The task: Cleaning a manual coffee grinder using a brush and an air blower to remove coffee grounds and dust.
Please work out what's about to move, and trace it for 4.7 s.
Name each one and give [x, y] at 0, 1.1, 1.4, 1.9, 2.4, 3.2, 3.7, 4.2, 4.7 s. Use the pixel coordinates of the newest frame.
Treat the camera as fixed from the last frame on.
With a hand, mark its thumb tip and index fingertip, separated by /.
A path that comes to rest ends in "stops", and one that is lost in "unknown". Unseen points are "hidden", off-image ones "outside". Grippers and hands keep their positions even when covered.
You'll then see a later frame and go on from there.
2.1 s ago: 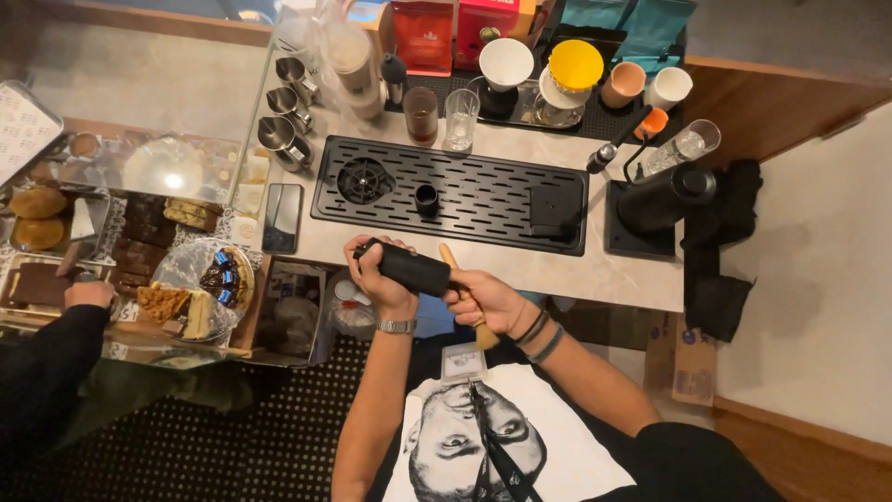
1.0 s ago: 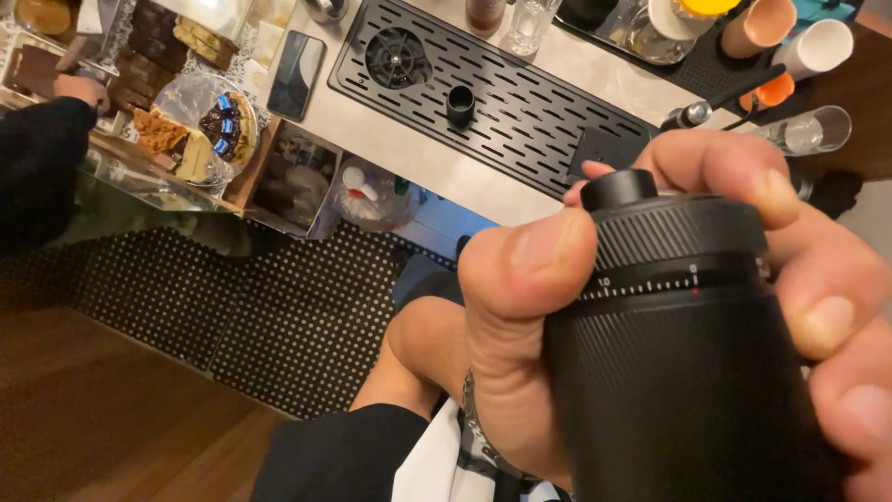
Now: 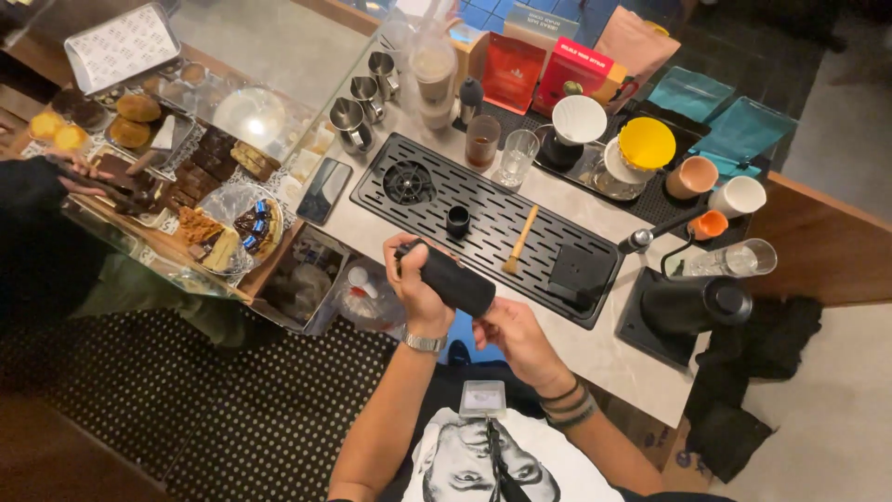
black cylindrical grinder body: [449, 279] [473, 280] [481, 282] [471, 308] [478, 282] [470, 291] [461, 285] [448, 296] [443, 295]
left hand: [419, 242]/[414, 243] [459, 254]/[445, 242] [465, 259]/[448, 244] [447, 303]/[448, 266] [453, 256]/[445, 244] [441, 264]/[435, 256] [432, 269]/[425, 249] [421, 272]/[407, 257] [416, 268]/[401, 263]
right hand: [480, 305]/[471, 321] [505, 300]/[504, 314] [519, 303]/[506, 309] [509, 324]/[475, 333] [512, 302]/[514, 316] [501, 317]/[511, 318] [499, 309]/[501, 316] [488, 311]/[489, 328] [481, 302]/[476, 325]

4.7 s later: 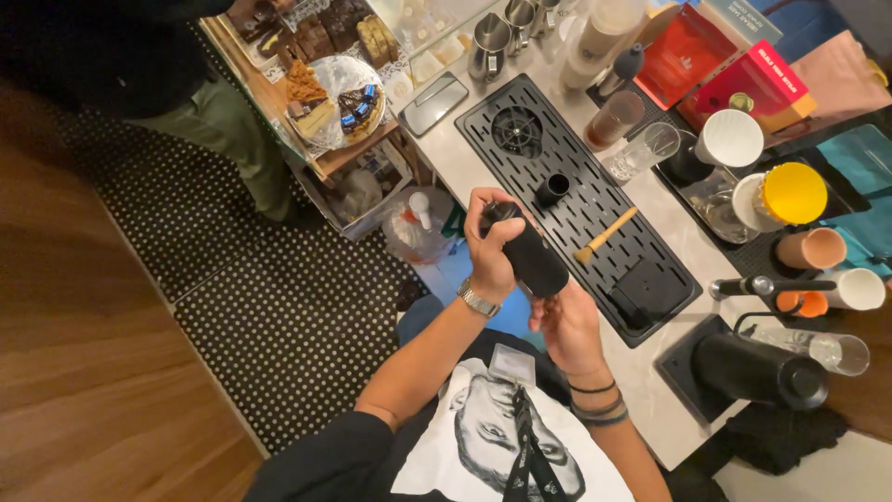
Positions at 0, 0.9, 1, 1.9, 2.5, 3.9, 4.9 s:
black cylindrical grinder body: [528, 252] [519, 246] [508, 240] [517, 245] [506, 243] [496, 254] [485, 253]
left hand: [523, 215]/[507, 204] [504, 205]/[495, 198] [492, 196]/[483, 199] [502, 206]/[500, 220] [492, 207]/[492, 222] [481, 225]/[492, 245] [467, 225]/[476, 241]
right hand: [556, 276]/[541, 295] [545, 275]/[543, 283] [536, 269]/[534, 267] [548, 263]/[540, 266] [538, 268]/[544, 260] [525, 273]/[527, 263] [556, 276]/[563, 264]

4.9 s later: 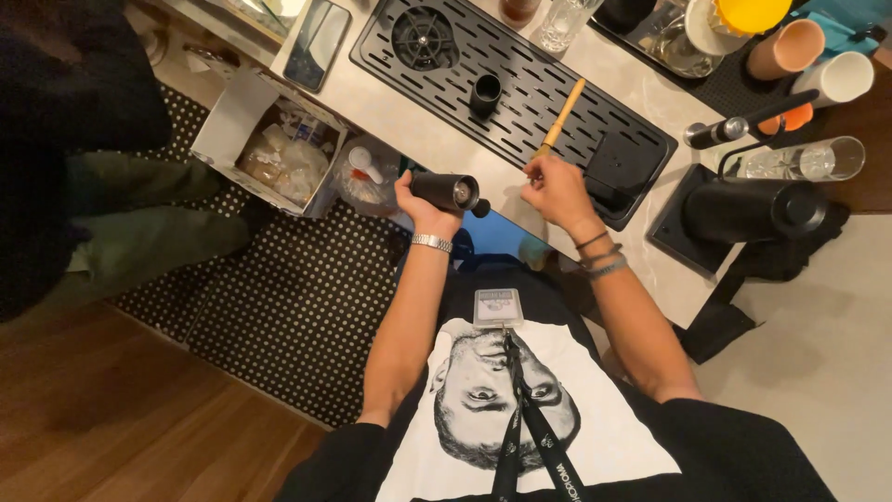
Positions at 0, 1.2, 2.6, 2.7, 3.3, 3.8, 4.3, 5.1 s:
black cylindrical grinder body: [443, 191] [435, 135] [353, 150] [351, 150] [334, 160] [355, 158] [357, 143] [277, 134]
steel conical burr: [464, 191] [472, 169] hidden hidden [432, 131] [438, 129] [439, 131] [430, 131]
left hand: [412, 170]/[430, 181] [422, 107]/[387, 106] [318, 107]/[311, 117] [318, 108]/[311, 115] [300, 118]/[292, 126] [330, 112]/[327, 121] [321, 99]/[338, 120] [316, 114]/[267, 90]
right hand: [525, 187]/[529, 171] [470, 143]/[458, 145] [416, 124]/[426, 124] [415, 123]/[424, 123] [416, 139]/[440, 106] [427, 130]/[442, 123] [428, 131]/[442, 116] [381, 115]/[348, 95]

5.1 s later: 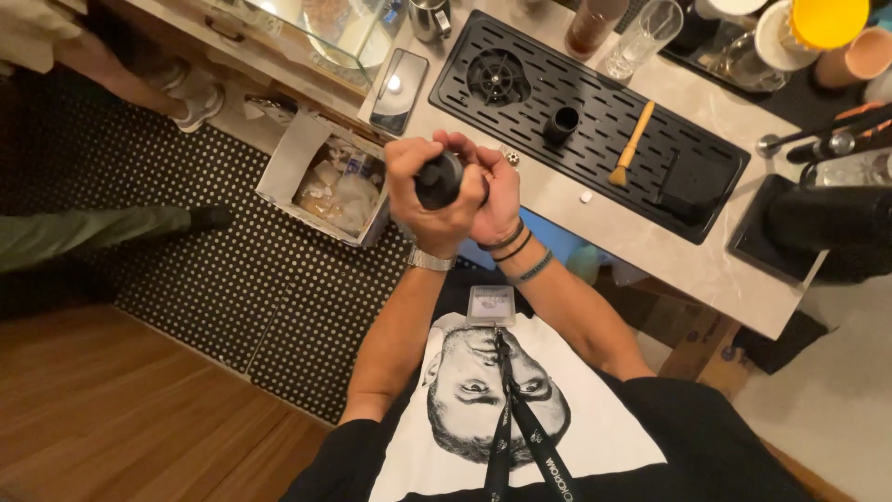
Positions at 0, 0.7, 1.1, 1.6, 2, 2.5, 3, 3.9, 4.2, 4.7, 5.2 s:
black cylindrical grinder body: [442, 181] [439, 180] [444, 176] [443, 162] [437, 169] [408, 167] [445, 205] [413, 255] [445, 253] [520, 238] [552, 240]
metal crank handle with shaft and black knob: hidden hidden hidden hidden hidden [450, 185] [480, 218] [446, 229] [481, 212] hidden hidden
left hand: [475, 161]/[437, 144] [459, 155]/[416, 143] [456, 152]/[415, 142] [454, 132]/[413, 124] [442, 139]/[408, 133] [376, 131]/[398, 146] [422, 160]/[443, 165] [405, 225]/[424, 191] [457, 224]/[483, 215] [529, 210]/[539, 224] [571, 212]/[576, 232]
right hand: [479, 150]/[452, 135] [481, 155]/[458, 135] [475, 155]/[452, 138] [472, 150]/[450, 135] [457, 152]/[431, 135] [487, 139]/[475, 143] [485, 163]/[471, 167] [420, 209]/[434, 225] [486, 212]/[493, 217] [534, 198]/[515, 215] [561, 201]/[550, 209]

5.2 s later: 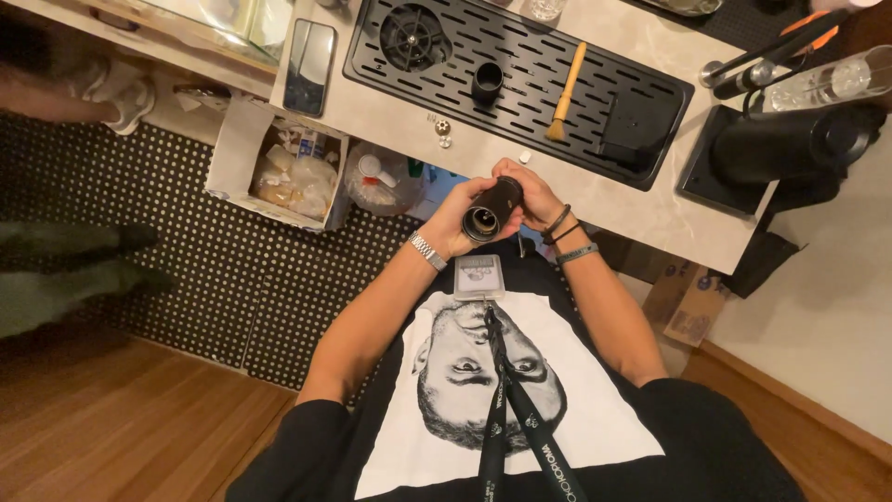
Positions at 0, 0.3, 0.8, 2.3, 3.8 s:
black cylindrical grinder body: [492, 209] [503, 194] [508, 185] [477, 177] [519, 163]
metal crank handle with shaft and black knob: hidden hidden [613, 214] [582, 176] [536, 107]
left hand: [500, 181]/[509, 201] [490, 165]/[511, 166] [513, 155]/[522, 169] [465, 153]/[473, 160] [408, 133]/[418, 144]
right hand: [501, 165]/[492, 174] [542, 151]/[533, 160] [509, 178]/[522, 187] [596, 172]/[585, 166] [539, 162]/[562, 133]

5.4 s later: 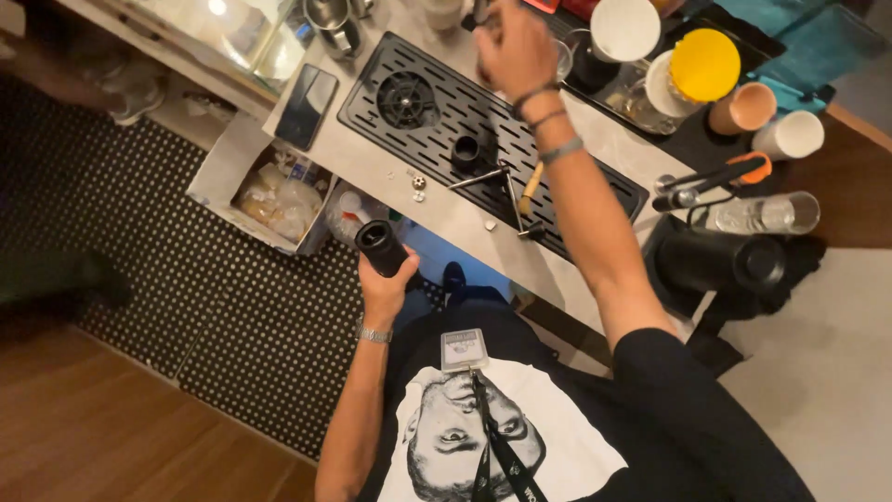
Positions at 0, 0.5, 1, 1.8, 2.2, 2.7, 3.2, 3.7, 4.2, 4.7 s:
black cylindrical grinder body: [382, 248] [375, 254] [373, 261] [364, 312] [351, 325] [345, 327] [359, 323] [364, 315] [370, 310] [370, 307]
dark grey rubber air blower: [481, 14] outside [532, 25] [346, 312] [323, 329] [313, 348] [344, 338] [352, 322] [353, 319] [366, 322]
left hand: [415, 254]/[407, 253] [398, 248]/[367, 234] [392, 264]/[365, 242] [383, 325]/[354, 286] [370, 337]/[338, 299] [365, 335]/[334, 305] [379, 334]/[350, 299] [382, 326]/[354, 288] [386, 320]/[359, 283] [382, 320]/[360, 284]
right hand: [480, 33]/[489, 15] outside [540, 40]/outside [338, 280]/[350, 293] [318, 304]/[324, 307] [296, 324]/[313, 329] [333, 308]/[355, 320] [341, 293]/[358, 305] [344, 290]/[356, 304] [357, 299]/[365, 304]

